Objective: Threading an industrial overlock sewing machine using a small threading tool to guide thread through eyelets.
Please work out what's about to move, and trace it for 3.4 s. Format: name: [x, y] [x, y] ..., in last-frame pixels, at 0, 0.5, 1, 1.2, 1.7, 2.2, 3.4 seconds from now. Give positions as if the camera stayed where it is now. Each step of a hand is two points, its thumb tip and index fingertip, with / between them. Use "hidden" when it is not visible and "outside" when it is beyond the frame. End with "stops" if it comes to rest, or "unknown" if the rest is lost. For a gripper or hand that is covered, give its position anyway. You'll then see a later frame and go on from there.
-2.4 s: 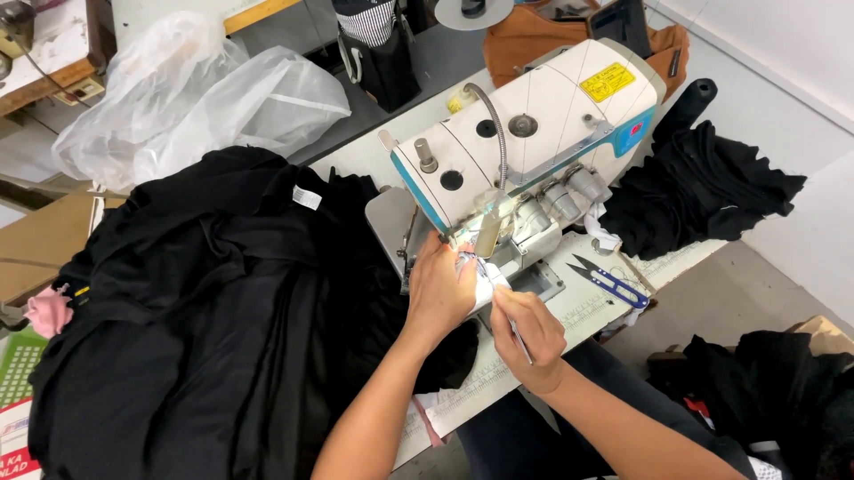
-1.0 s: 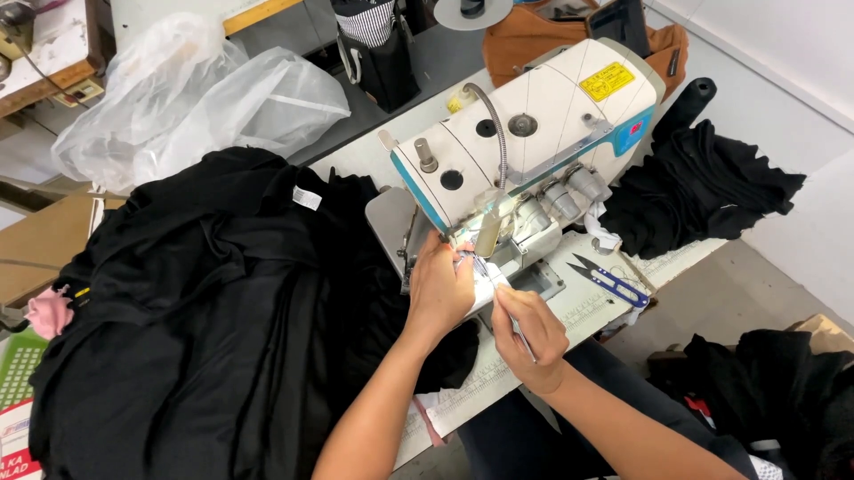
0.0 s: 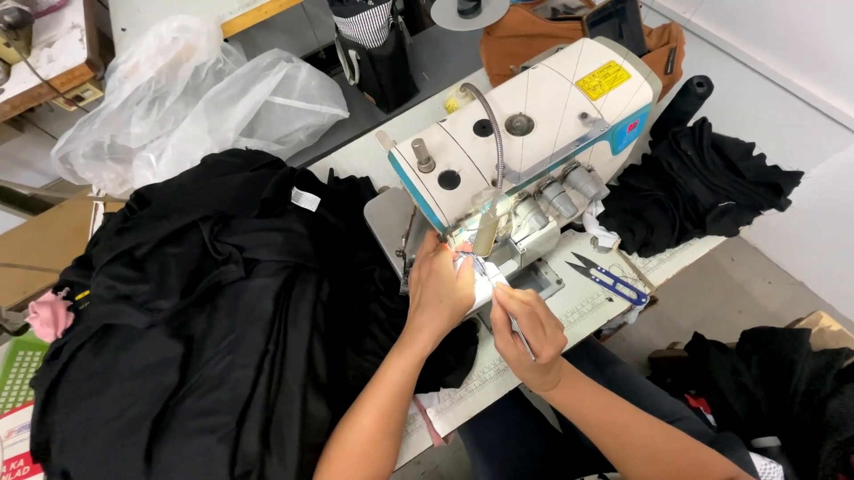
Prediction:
thin metal threading tweezers: [512, 323] [514, 322] [514, 322] [514, 323] [515, 322] [516, 323] [531, 323]
left hand: [471, 259]/[462, 258] [470, 256]/[461, 262] [466, 256]/[460, 257] [468, 255]/[464, 253] [469, 256]/[464, 254] [468, 256]/[463, 254] [450, 252]/[451, 256]

